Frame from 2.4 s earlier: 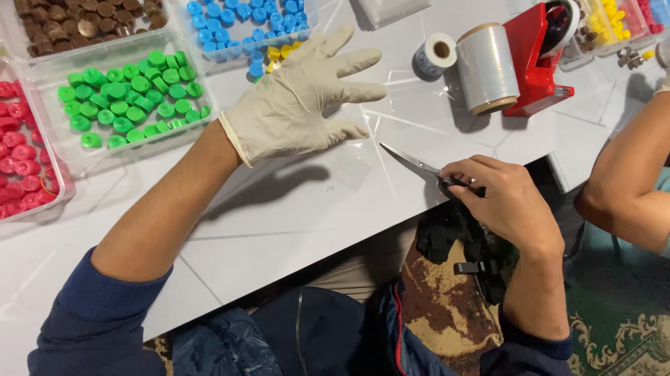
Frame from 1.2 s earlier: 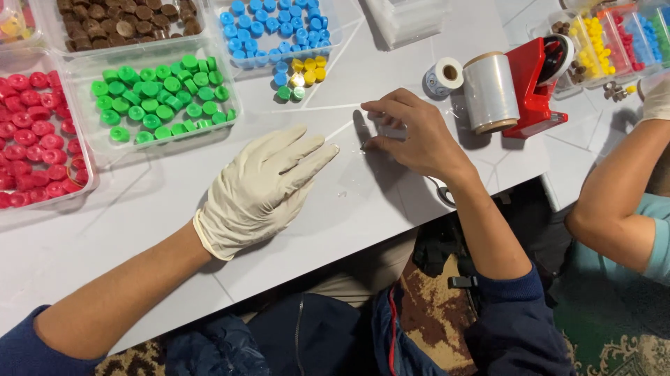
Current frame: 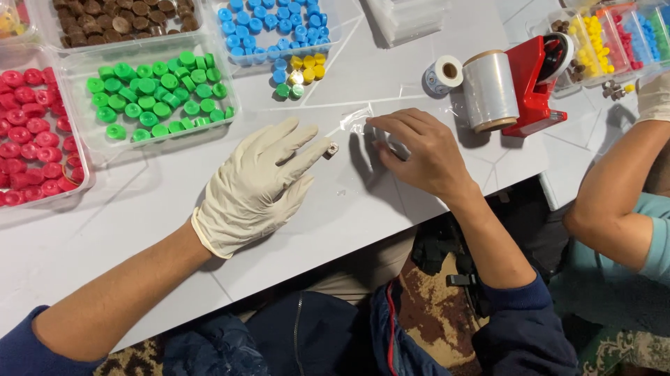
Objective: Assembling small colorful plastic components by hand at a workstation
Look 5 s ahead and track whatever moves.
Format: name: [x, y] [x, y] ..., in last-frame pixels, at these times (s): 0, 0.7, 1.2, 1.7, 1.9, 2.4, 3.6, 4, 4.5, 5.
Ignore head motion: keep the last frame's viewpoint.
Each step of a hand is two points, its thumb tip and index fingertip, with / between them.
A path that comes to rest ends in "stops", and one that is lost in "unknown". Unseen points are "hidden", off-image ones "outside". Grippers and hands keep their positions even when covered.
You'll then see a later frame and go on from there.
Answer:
small clear plastic wrapping film: [354, 123] [355, 128] [331, 164] [319, 150] [319, 150] [330, 138] [314, 147] [321, 140] [315, 147] [293, 134]
left hand: [305, 172]/[328, 143] [303, 170]/[321, 133] [324, 178]/[324, 109] [321, 172]/[316, 116] [321, 169]/[315, 115] [301, 149]/[301, 107] [306, 142]/[306, 140] [305, 147]/[307, 144] [273, 118]/[298, 111] [316, 152]/[311, 117]
right hand: [382, 139]/[370, 122] [378, 137]/[376, 119] [341, 168]/[334, 143] [338, 169]/[330, 133] [327, 169]/[323, 135] [349, 143]/[346, 117] [328, 161]/[324, 115] [333, 139]/[331, 106] [334, 165]/[306, 129] [297, 136]/[268, 117]

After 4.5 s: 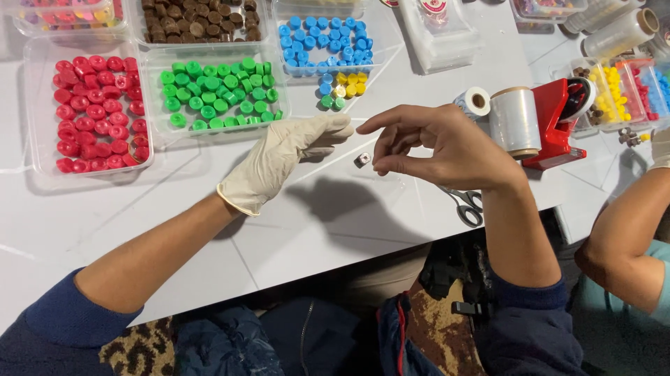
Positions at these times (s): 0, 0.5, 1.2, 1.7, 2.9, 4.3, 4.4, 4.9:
small clear plastic wrapping film: [364, 149] [340, 138] [347, 124] [351, 131] [351, 128] [292, 152] [293, 150] [297, 160]
left hand: [327, 121]/[347, 118] [357, 157]/[355, 126] [342, 147]/[341, 120] [343, 148]/[336, 114] [345, 142]/[344, 119] [284, 164]/[283, 144] [280, 171]/[282, 147] [283, 183]/[287, 160]
right hand: [378, 167]/[359, 132] [346, 139]/[324, 119] [350, 126]/[347, 101] [358, 116]/[354, 88] [351, 121]/[339, 95] [380, 89]/[377, 66] [376, 51]/[375, 32] [310, 13]/[310, 12]

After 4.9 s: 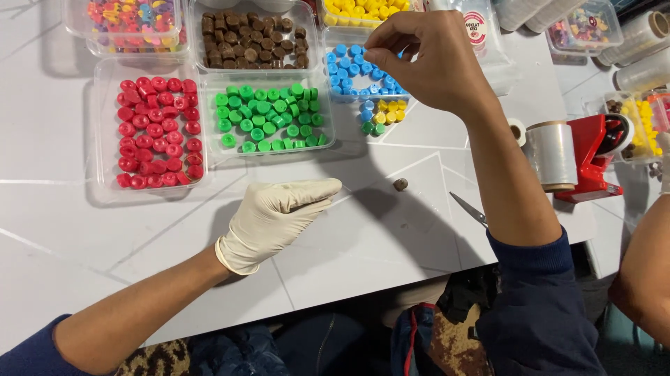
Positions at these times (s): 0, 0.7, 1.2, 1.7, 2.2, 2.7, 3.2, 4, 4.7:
small green round piece: hidden hidden hidden [281, 122] [358, 163] [324, 183] stops
small clear plastic wrapping film: [343, 189] [336, 186] [333, 187] [330, 178] [330, 175] [325, 181] stops
left hand: [329, 210]/[334, 188] [325, 200]/[330, 179] [323, 197]/[330, 180] [325, 190]/[328, 173] [324, 183]/[325, 165] [328, 192]/[328, 165] [327, 192]/[329, 168] [326, 194]/[323, 149] [318, 180]/[317, 142]
right hand: [368, 52]/[369, 51] [334, 81]/[332, 84] [276, 125]/[274, 117] [283, 129]/[276, 118] [359, 173]/[356, 162] [331, 186]/[328, 181] [330, 188]/[329, 182] [330, 197]/[333, 148] [329, 191]/[328, 176]

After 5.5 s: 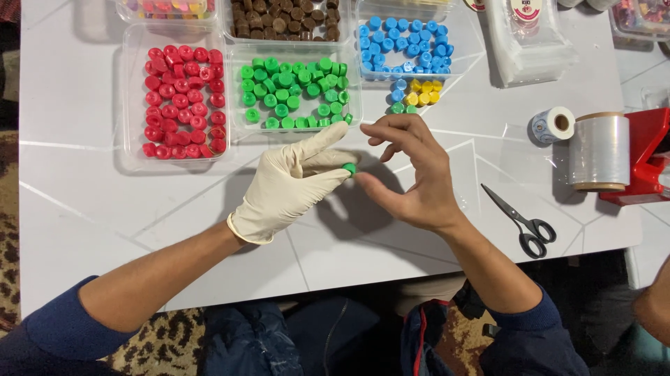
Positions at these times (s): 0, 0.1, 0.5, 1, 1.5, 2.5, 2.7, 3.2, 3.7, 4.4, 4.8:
left hand: [348, 178]/[343, 130] [346, 179]/[343, 131] [348, 181]/[350, 134] [348, 179]/[346, 134] [344, 178]/[340, 131] [344, 162]/[341, 139] [344, 165]/[343, 144] [344, 169]/[340, 147] [341, 165]/[337, 147] [355, 185]/[347, 154] [355, 185]/[349, 154]
right hand: [355, 174]/[362, 131] [357, 168]/[357, 134] [348, 167]/[352, 131] [348, 160]/[346, 154] [356, 165]/[345, 166] [346, 189]/[340, 172] [346, 168]/[346, 172] [345, 177]/[342, 175] [347, 169]/[343, 165] [350, 177]/[354, 162] [356, 194]/[358, 160]

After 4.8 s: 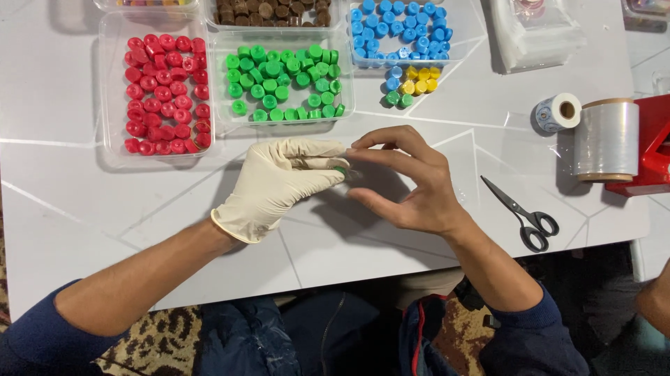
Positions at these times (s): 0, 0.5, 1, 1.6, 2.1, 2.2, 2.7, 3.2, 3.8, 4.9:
small green round piece: [340, 170] [344, 169] [346, 165] [348, 161] [337, 154] [336, 156] [337, 159] [342, 164] [342, 171] hidden
small clear plastic wrapping film: [345, 173] [346, 169] [348, 164] [349, 158] [339, 154] [338, 156] [339, 159] [345, 163] [345, 172] hidden
left hand: [348, 180]/[342, 147] [352, 177]/[347, 153] [328, 190]/[339, 162] [349, 178]/[345, 155] [339, 163]/[335, 146] [342, 163]/[334, 145] [339, 162]/[335, 147] [347, 173]/[342, 151] [343, 177]/[341, 161] [339, 171]/[360, 159]
right hand: [349, 190]/[350, 154] [354, 167]/[353, 171] [355, 183]/[353, 187] [358, 163]/[355, 169] [351, 162]/[345, 162] [347, 165]/[342, 168] [351, 167]/[346, 167] [346, 173]/[361, 168] [353, 177]/[342, 153] [354, 173]/[350, 180]

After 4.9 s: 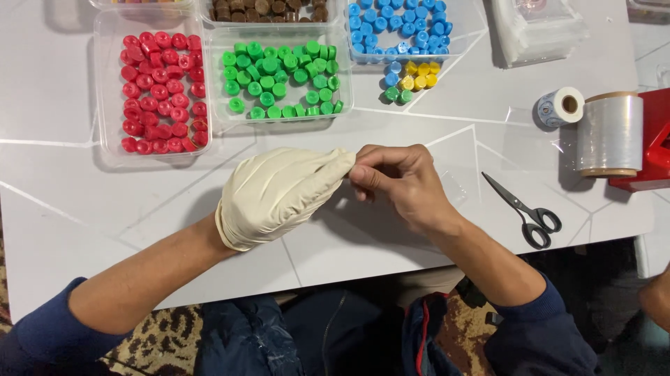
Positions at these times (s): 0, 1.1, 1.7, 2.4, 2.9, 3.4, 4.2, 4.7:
small green round piece: hidden [338, 163] [341, 161] [342, 159] [341, 165] [340, 163] [347, 161] [363, 158]
small clear plastic wrapping film: hidden [339, 163] [342, 161] [343, 159] [342, 165] [340, 163] [347, 161] [363, 158]
left hand: [334, 168]/[355, 156] [335, 167]/[338, 152] [335, 168]/[339, 148] [332, 164]/[341, 151] [342, 181]/[341, 136] [344, 175]/[340, 139] [349, 171]/[346, 140] [348, 169]/[347, 135]
right hand: [350, 171]/[346, 177] [347, 167]/[349, 172] [344, 167]/[348, 163] [343, 169]/[349, 168] [345, 172]/[348, 163] [349, 169]/[348, 161] [352, 168]/[356, 160] [380, 170]/[384, 165]

